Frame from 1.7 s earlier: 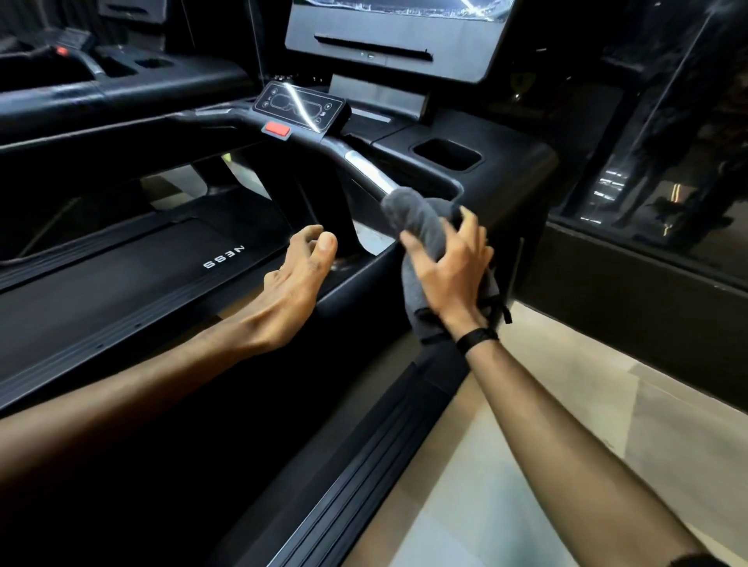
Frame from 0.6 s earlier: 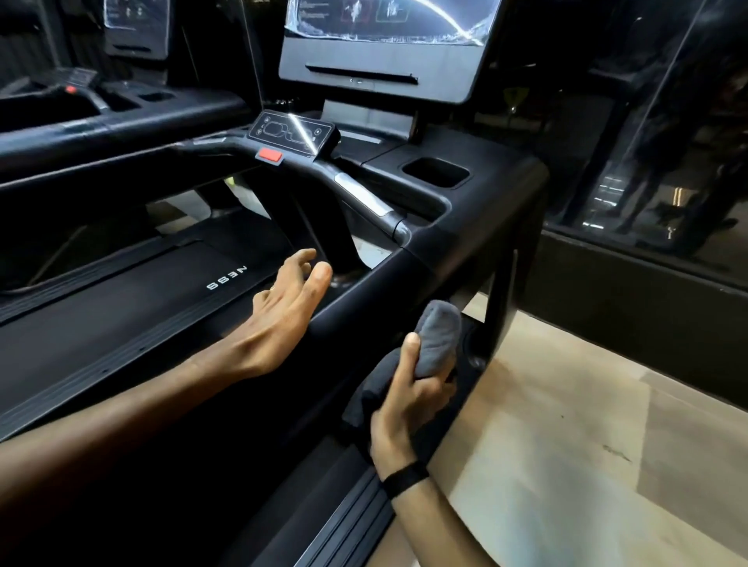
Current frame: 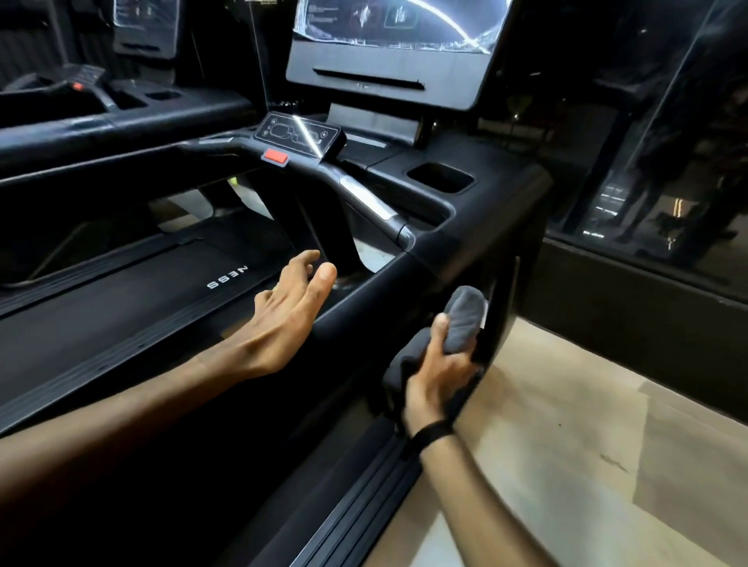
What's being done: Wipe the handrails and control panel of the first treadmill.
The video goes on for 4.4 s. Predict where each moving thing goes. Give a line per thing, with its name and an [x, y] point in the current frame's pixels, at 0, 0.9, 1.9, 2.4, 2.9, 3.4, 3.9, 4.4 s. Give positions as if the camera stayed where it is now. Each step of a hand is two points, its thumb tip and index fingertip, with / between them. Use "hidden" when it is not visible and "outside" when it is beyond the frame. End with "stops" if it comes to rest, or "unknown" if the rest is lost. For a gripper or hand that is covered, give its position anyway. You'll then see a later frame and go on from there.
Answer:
grey cleaning cloth: [442, 337] [398, 293] [439, 245] [453, 297] [466, 327] [467, 278] [451, 238] [462, 234]
left hand: [332, 263]/[327, 246] [388, 258]/[381, 251] [433, 227]/[402, 208] [427, 220]/[412, 205] [422, 213]/[409, 206] [424, 212]/[404, 206] [434, 212]/[401, 197] [436, 211]/[402, 195]
right hand: [440, 312]/[453, 326] [376, 293]/[397, 278] [424, 241]/[439, 235] [442, 277]/[467, 282] [466, 298]/[456, 305] [449, 268]/[473, 266] [429, 228]/[448, 226] [431, 227]/[448, 223]

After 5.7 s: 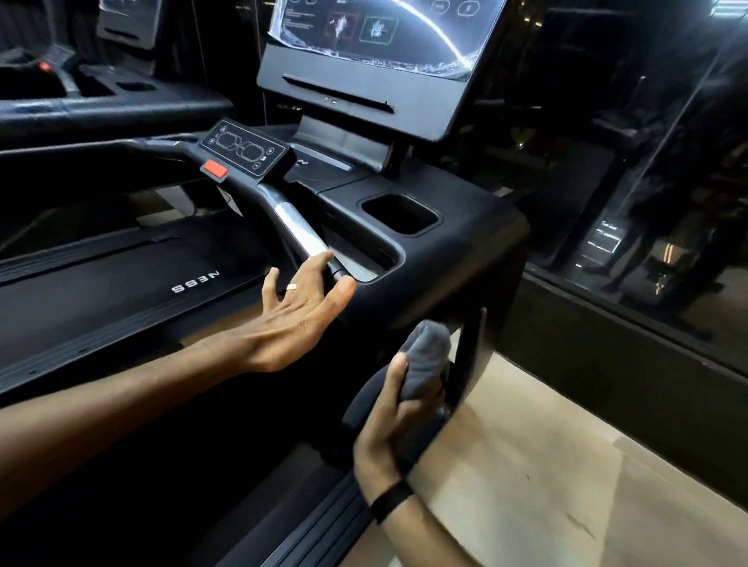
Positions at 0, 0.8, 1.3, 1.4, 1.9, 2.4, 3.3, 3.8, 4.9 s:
grey cleaning cloth: [411, 368] [378, 319] [411, 292] [416, 303] [473, 236] [451, 272] [479, 229] [500, 275] [501, 247]
left hand: [346, 282]/[338, 247] [353, 298]/[342, 243] [392, 301]/[376, 235] [409, 281]/[390, 223] [449, 259]/[423, 210] [444, 205]/[427, 172] [465, 189]/[442, 174] [491, 211]/[462, 189] [478, 208]/[453, 188]
right hand: [405, 353]/[423, 352] [349, 322]/[367, 302] [383, 292]/[396, 274] [384, 297]/[394, 280] [457, 221]/[474, 221] [423, 257]/[435, 250] [465, 213]/[477, 214] [506, 260]/[507, 275] [493, 240]/[502, 232]

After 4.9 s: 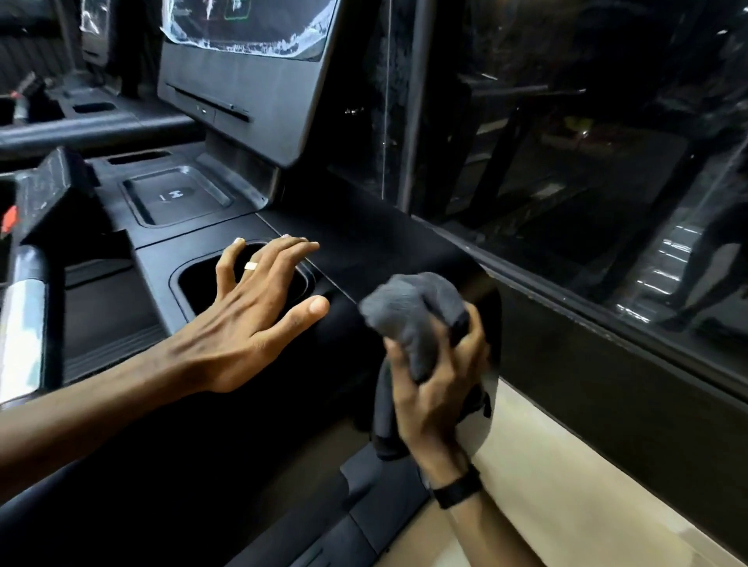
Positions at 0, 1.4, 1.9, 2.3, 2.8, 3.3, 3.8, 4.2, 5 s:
grey cleaning cloth: [417, 333] [412, 256] [426, 242] [406, 278] [343, 230] [353, 212] [402, 230] [351, 244] [360, 251]
left hand: [318, 293]/[317, 242] [295, 282]/[285, 227] [302, 272]/[275, 228] [300, 272]/[272, 233] [287, 261]/[258, 227] [295, 259]/[252, 222] [302, 267]/[248, 222] [299, 266]/[246, 218] [294, 259]/[229, 206]
right hand: [400, 324]/[426, 304] [361, 235]/[390, 226] [386, 226]/[405, 212] [363, 289]/[367, 260] [301, 241]/[302, 213] [306, 209]/[325, 199] [358, 219]/[370, 205] [317, 256]/[315, 223] [312, 251]/[312, 221]

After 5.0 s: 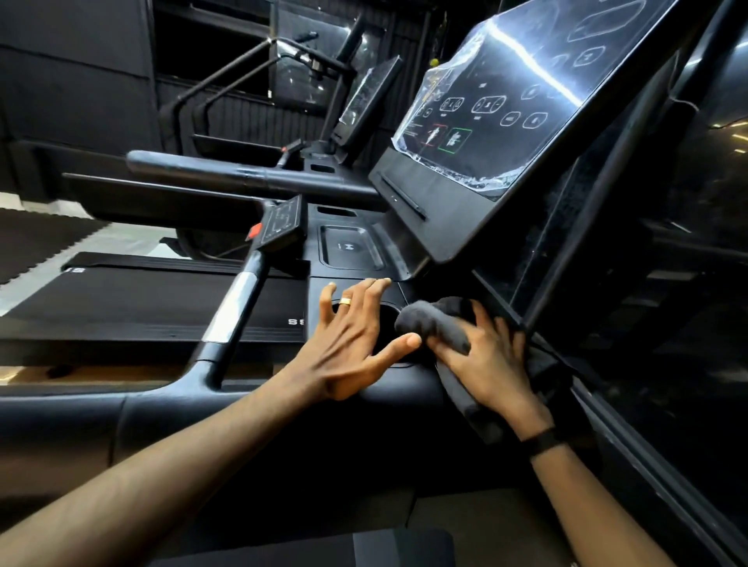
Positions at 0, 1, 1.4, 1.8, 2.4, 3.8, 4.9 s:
grey cleaning cloth: [467, 348] [350, 293] [348, 302] [384, 389] [457, 375] [502, 374] [488, 413]
left hand: [414, 334]/[385, 276] [300, 318]/[278, 280] [295, 317]/[270, 276] [301, 333]/[277, 281] [305, 344]/[288, 294] [311, 348]/[285, 313] [308, 357]/[290, 313]
right hand: [428, 331]/[438, 306] [298, 297]/[302, 281] [287, 309]/[294, 290] [323, 402]/[339, 379] [414, 367]/[429, 340] [462, 358]/[487, 356] [456, 411]/[476, 389]

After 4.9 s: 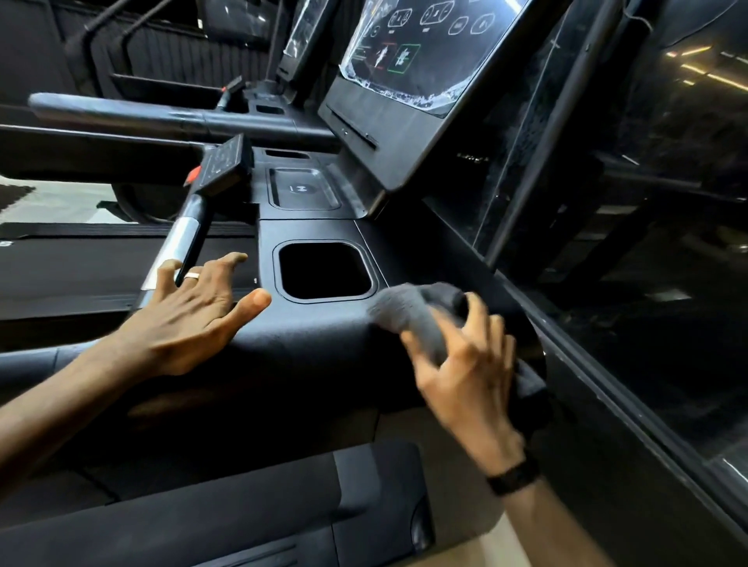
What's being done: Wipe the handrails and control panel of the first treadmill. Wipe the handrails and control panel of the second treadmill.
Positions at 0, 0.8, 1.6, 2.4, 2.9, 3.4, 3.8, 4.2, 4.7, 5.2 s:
grey cleaning cloth: [444, 333] [495, 286] [418, 297] [144, 342] outside outside outside hidden hidden hidden
left hand: [258, 293]/[239, 256] [264, 292]/[235, 264] [247, 267]/[231, 236] outside outside unknown
right hand: [414, 334]/[433, 313] [454, 260]/[478, 265] [367, 288]/[396, 281] [20, 367]/[77, 323] outside outside outside unknown

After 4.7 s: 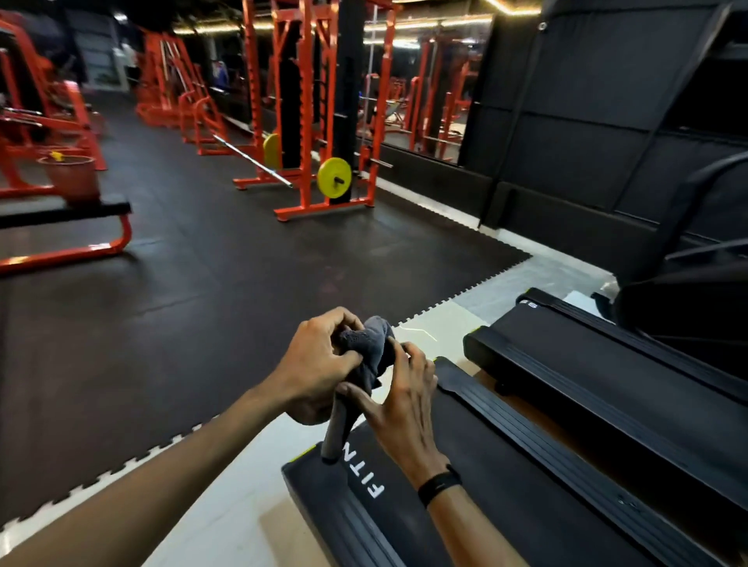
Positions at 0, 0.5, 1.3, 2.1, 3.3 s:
grey cleaning cloth: [354, 374] [346, 308] [434, 335] outside outside
left hand: [351, 353]/[359, 336] [341, 274]/[351, 271] [434, 304]/[440, 301] [701, 538]/outside outside
right hand: [340, 378]/[386, 334] [361, 320]/[369, 312] [454, 348]/[466, 348] outside outside

